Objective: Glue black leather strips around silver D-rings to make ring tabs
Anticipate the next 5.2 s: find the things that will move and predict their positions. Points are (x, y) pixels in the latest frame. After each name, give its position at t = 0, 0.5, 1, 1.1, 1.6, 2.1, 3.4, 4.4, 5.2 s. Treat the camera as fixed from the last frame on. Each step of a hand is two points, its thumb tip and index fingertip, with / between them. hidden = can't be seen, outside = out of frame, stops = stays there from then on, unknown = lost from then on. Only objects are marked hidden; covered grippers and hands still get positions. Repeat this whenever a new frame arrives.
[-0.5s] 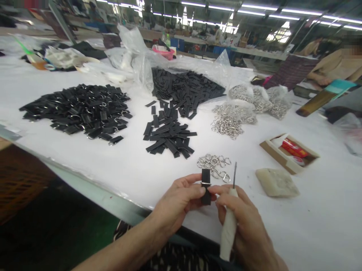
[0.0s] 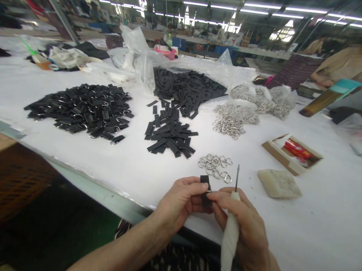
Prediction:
white-handled glue awl: (231, 228) (229, 201) (227, 200) (228, 198) (225, 198) (225, 194) (286, 214) (348, 197) (326, 201)
black leather strip: (206, 191) (205, 183) (204, 183) (204, 183) (204, 183) (204, 183) (203, 186) (231, 190) (225, 190)
silver D-ring: (208, 192) hidden hidden hidden hidden hidden (203, 196) (231, 199) (225, 199)
left hand: (210, 186)/(207, 186) (211, 187)/(217, 186) (207, 187)/(214, 192) (207, 187)/(214, 192) (205, 187)/(208, 197) (209, 189)/(216, 190) (208, 186)/(210, 193) (239, 191)/(237, 197) (231, 190)/(233, 197)
right hand: (217, 204)/(212, 200) (213, 188)/(218, 188) (211, 186)/(216, 187) (212, 185)/(216, 184) (210, 185)/(214, 184) (211, 184)/(215, 183) (253, 192)/(254, 189) (320, 178)/(322, 196) unknown

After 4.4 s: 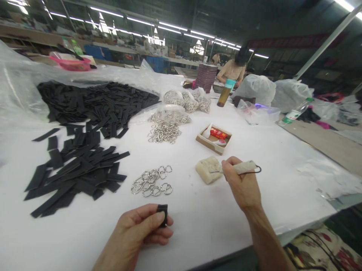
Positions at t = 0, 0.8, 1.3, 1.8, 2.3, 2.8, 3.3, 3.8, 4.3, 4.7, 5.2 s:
white-handled glue awl: (239, 169) (225, 183) (213, 194) (197, 197) (193, 195) (207, 180) (197, 201) (187, 222) (172, 216) (172, 219) (168, 225)
black leather strip: (162, 215) (154, 220) (152, 220) (153, 222) (153, 225) (150, 231) (145, 231) (75, 242) hidden hidden hidden
silver D-ring: (163, 227) (154, 233) (152, 234) (152, 236) (152, 240) (148, 247) (143, 247) hidden hidden hidden hidden
silver D-ring: (166, 189) (166, 189) (166, 189) (166, 189) (166, 189) (166, 189) (166, 189) (166, 189) (167, 199) (166, 195) (164, 207)
small heap of black leather strips: (78, 169) (78, 169) (78, 169) (78, 169) (78, 169) (78, 169) (78, 169) (78, 169) (78, 169) (82, 174) (67, 189)
left hand: (169, 212)/(170, 219) (159, 217)/(164, 224) (156, 219)/(162, 222) (157, 223)/(164, 225) (157, 223)/(162, 231) (156, 226)/(157, 238) (150, 227)/(153, 237) (81, 240)/(88, 239) unknown

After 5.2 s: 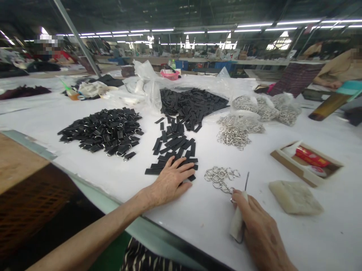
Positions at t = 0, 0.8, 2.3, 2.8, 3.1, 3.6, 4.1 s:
white-handled glue awl: (239, 216) (233, 215) (241, 196) (232, 203) (245, 200) (235, 220) (238, 240)
black leather strip: hidden (179, 164) (211, 198) (215, 194) (217, 191) (221, 187) (221, 201)
silver D-ring: (234, 199) hidden (223, 190) (223, 192) (224, 199) stops
left hand: (190, 183)/(198, 173) (177, 168)/(183, 169) (212, 198)/(221, 202) unknown
right hand: (243, 210)/(231, 198) (241, 209)/(229, 200) (228, 187)/(226, 185) (232, 194)/(224, 188) (234, 189)/(232, 186) (224, 207)/(218, 211) (231, 217)/(220, 222)

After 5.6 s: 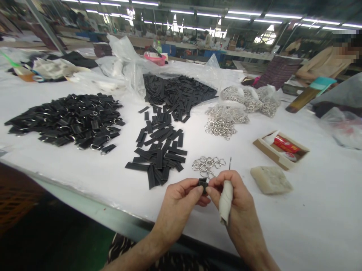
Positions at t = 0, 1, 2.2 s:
white-handled glue awl: (226, 199) (225, 197) (222, 192)

